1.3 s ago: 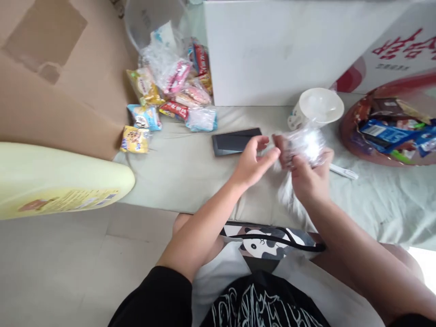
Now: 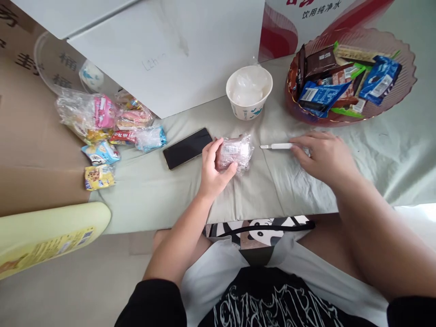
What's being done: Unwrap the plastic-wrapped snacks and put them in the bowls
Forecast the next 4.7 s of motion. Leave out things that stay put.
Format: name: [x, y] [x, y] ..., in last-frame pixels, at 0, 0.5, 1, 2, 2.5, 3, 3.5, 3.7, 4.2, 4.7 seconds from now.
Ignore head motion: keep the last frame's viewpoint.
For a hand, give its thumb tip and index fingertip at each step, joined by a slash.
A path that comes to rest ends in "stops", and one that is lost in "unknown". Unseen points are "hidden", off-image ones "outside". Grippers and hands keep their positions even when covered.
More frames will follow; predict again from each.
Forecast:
brown snack packets: [234, 153] [235, 163] [243, 153] [243, 152] [241, 158] [232, 162] [243, 172] [246, 170] [257, 150] [391, 52]
clear plastic wrap sheet: [236, 153] [238, 166] [239, 153] [243, 153] [236, 173] [230, 179] [228, 166] [226, 178] [228, 169] [236, 159]
left hand: [237, 164]/[223, 140] [215, 152]/[219, 154] [192, 154]/[187, 147] [224, 181]/[226, 185] [228, 168]/[220, 155] [211, 154]/[210, 165] [215, 157]/[211, 168] [218, 160]/[216, 170] [211, 149]/[208, 157] [218, 150]/[209, 156]
right hand: [293, 147]/[288, 142] [255, 170]/[248, 150] [293, 141]/[285, 136] [283, 147]/[278, 151] [255, 173]/[253, 177] [248, 175]/[246, 168] [236, 188]/[239, 152] [236, 193]/[239, 151] [265, 154]/[259, 132] [375, 70]/outside

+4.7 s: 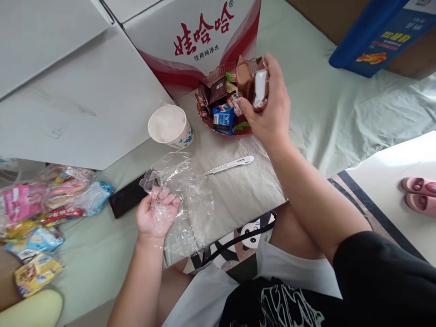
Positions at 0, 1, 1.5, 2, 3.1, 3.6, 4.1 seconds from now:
clear plastic wrap sheet: [178, 195] [181, 201] [161, 205] [169, 199] [180, 183] [168, 177] [161, 208]
left hand: [158, 193]/[152, 201] [147, 200]/[155, 206] [119, 210]/[137, 220] [121, 198]/[138, 217] [118, 199]/[139, 215] [105, 204]/[130, 212] [92, 222]/[122, 224]
right hand: [244, 101]/[262, 40] [207, 178]/[203, 170] [187, 194]/[187, 168] [198, 169]/[201, 165] [206, 152]/[212, 141] [201, 177]/[196, 170] [194, 192]/[208, 192]

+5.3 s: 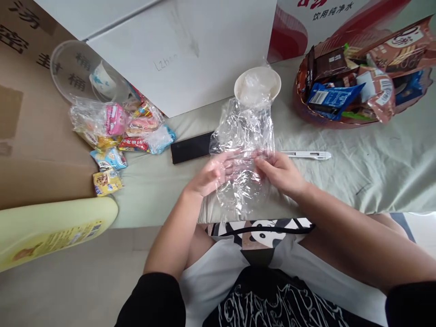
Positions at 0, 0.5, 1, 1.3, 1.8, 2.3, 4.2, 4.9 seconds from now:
clear plastic wrap sheet: [243, 154] [240, 164] [244, 184] [241, 175] [246, 162] [240, 165] [231, 155] [334, 38]
left hand: [213, 167]/[237, 153] [231, 166]/[229, 160] [217, 166]/[226, 169] [213, 150]/[224, 166] [226, 164]/[219, 152] [227, 160]/[229, 159] [244, 150]/[237, 149] [347, 46]/[345, 45]
right hand: [249, 160]/[250, 163] [251, 166]/[250, 165] [260, 152]/[257, 157] [260, 151]/[258, 147] [262, 154]/[264, 140] [253, 165]/[259, 162] [295, 140]/[293, 145] unknown

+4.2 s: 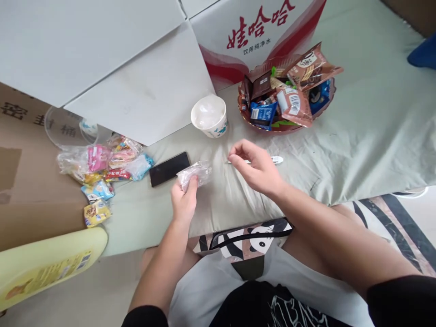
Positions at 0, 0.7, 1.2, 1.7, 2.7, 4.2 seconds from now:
clear plastic wrap sheet: [195, 174] [263, 66] [263, 61] [279, 72] [360, 31] [360, 31]
pink scalloped bowl of snacks: [286, 100] [286, 100] [290, 98] [289, 97] [366, 56] outside
white paper cup with plastic inside: [210, 116] [210, 116] [210, 116] [210, 116] [210, 116] [262, 82]
left hand: [200, 169]/[198, 169] [264, 75]/[266, 73] [272, 78]/[269, 56] [279, 75]/[279, 82] [292, 93]/[296, 82] [263, 99]/[266, 100]

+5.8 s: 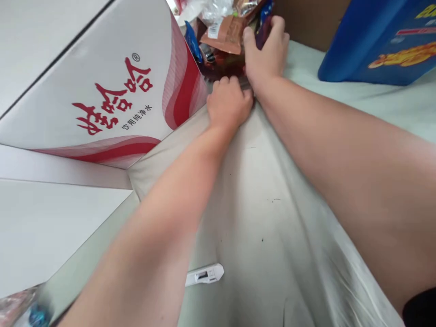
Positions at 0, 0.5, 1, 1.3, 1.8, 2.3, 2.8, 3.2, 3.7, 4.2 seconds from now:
pink scalloped bowl of snacks: [228, 45] [183, 65] stops
clear plastic bowl: outside outside outside outside outside outside outside [121, 324] [113, 265] [108, 246]
empty white paper cup with blue print: hidden hidden outside outside outside outside hidden [65, 298] [166, 236] [141, 214]
left hand: [243, 93]/[241, 91] [172, 225]/[182, 213] outside outside outside outside outside outside outside outside

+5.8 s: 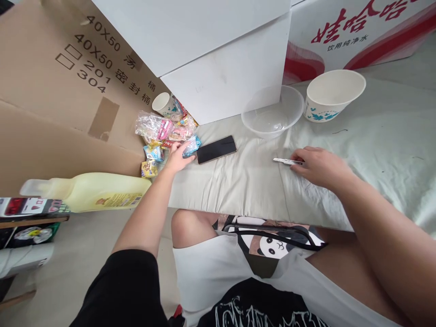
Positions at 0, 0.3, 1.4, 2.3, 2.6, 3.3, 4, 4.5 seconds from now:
white utility knife: [290, 162] [290, 159] [275, 154] [256, 152] [251, 154] [293, 152] stops
plastic-wrapped blue snack packet: [191, 145] [181, 142] [247, 153] [239, 148] [238, 147] [250, 148] [245, 161] [243, 144]
left hand: [191, 157]/[189, 144] [173, 148]/[177, 144] [246, 159]/[240, 145] [243, 156]/[229, 142] [241, 155]/[226, 142] [252, 164]/[240, 145] [226, 149]/[222, 146] [216, 152]/[210, 146]
right hand: [294, 164]/[293, 164] [292, 162]/[293, 162] [270, 153]/[263, 153] [254, 159]/[258, 153] [257, 159]/[251, 156] [265, 160]/[258, 148] [256, 165]/[256, 150] [288, 146]/[287, 134]

